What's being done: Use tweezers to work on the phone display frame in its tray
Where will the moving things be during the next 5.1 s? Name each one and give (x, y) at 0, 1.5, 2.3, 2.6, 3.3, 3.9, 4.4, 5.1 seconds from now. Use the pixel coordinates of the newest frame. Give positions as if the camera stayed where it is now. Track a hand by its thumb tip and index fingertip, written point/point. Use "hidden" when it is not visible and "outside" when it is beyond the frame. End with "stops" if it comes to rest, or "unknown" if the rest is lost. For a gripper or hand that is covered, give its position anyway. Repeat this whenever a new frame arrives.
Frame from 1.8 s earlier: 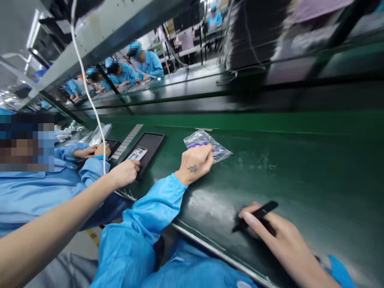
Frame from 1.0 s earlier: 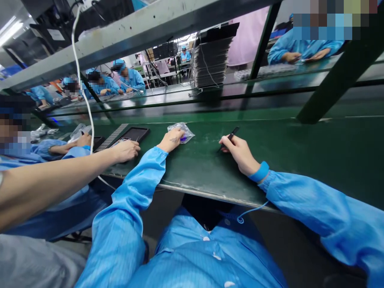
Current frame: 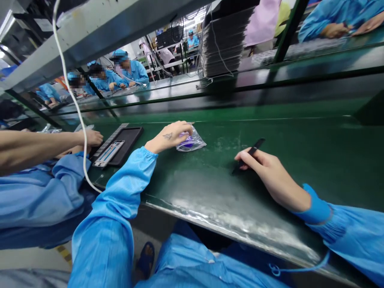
black tweezers: (249, 154) (269, 170) (267, 167) (267, 167) (266, 167) (267, 168) (264, 167) (263, 165)
left hand: (188, 135)/(191, 136) (189, 145)/(193, 147) (192, 147)/(191, 150) (188, 146)/(191, 149) (193, 148)/(192, 150) (187, 144)/(191, 148) (193, 146)/(193, 149) (192, 140)/(194, 144)
right hand: (238, 152)/(236, 159) (257, 170)/(255, 177) (254, 167)/(253, 175) unknown

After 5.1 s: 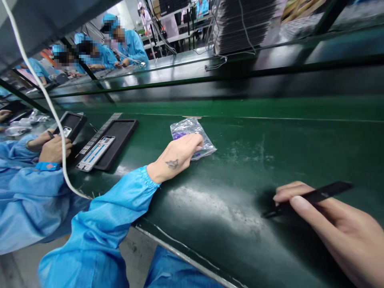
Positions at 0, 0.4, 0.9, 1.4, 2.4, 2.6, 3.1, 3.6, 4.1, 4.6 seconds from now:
black tweezers: (306, 199) (307, 201) (304, 203) (305, 206) (296, 182) (302, 181) (297, 189) (300, 192) stops
left hand: (198, 146)/(200, 152) (213, 162)/(216, 163) (227, 170)/(230, 172) (235, 171)/(230, 174) (274, 213)/(257, 214) (261, 193)/(249, 197) (238, 175)/(239, 182) (235, 173)/(240, 178) (234, 173)/(239, 177) (230, 169)/(238, 174)
right hand: (287, 196)/(277, 200) (284, 194)/(273, 202) (285, 194)/(270, 201) (289, 198)/(272, 203) (283, 176)/(269, 181) (279, 172)/(269, 176) (276, 184)/(265, 186) (278, 186)/(266, 188) stops

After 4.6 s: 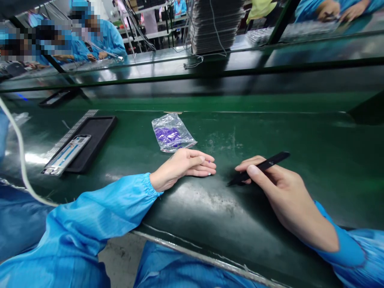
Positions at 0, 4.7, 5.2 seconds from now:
right hand: (245, 165)/(237, 170) (243, 172)/(235, 159) unknown

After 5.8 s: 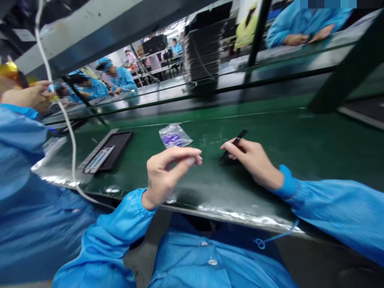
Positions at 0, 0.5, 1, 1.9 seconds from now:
black tweezers: (233, 145) (232, 151) (232, 158) (231, 160)
left hand: (192, 157)/(199, 151) (207, 146)/(204, 144) (208, 159)/(202, 158) (213, 163)/(207, 163)
right hand: (223, 143)/(221, 148) (225, 148)/(221, 155) (224, 157)/(223, 163) (223, 160)/(223, 165)

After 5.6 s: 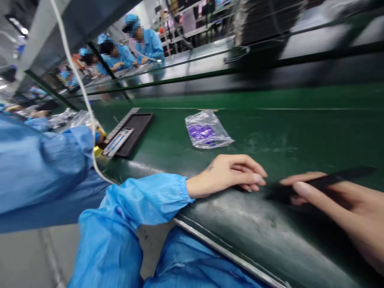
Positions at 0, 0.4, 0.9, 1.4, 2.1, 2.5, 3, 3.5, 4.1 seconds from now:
black tweezers: (318, 184) (321, 190) (316, 195) (283, 209) (284, 207) stops
left hand: (275, 181)/(265, 175) (281, 184)/(268, 180) (272, 186)/(265, 183) (273, 189)/(262, 184) (276, 190)/(263, 184) (277, 190)/(264, 184) (277, 191)/(263, 184) (279, 190)/(265, 184) (280, 191)/(264, 184)
right hand: (298, 185)/(289, 190) (298, 186)/(285, 192) (296, 191)/(295, 203) (273, 213)/(309, 232) (272, 212)/(310, 232) (273, 213)/(312, 234) (273, 212)/(312, 232) (274, 213)/(312, 233) (272, 211)/(309, 231)

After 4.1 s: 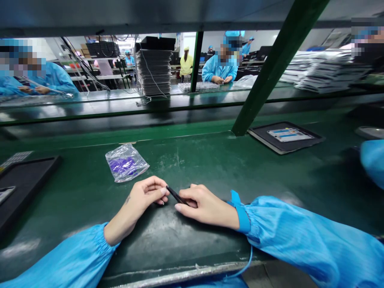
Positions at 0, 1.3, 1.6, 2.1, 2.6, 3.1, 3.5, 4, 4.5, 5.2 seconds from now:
black tweezers: (178, 198) (178, 198) (178, 198) (178, 198) (178, 198) (179, 196) (183, 191) (184, 191) (184, 192) (184, 197)
right hand: (175, 205)/(191, 207) (176, 206)/(192, 207) (175, 206)/(191, 206) (175, 205)/(192, 207) (175, 205)/(192, 207) (176, 202)/(191, 206) (176, 193)/(182, 201) (177, 194)/(175, 197) (176, 196)/(172, 198) (175, 201)/(177, 206)

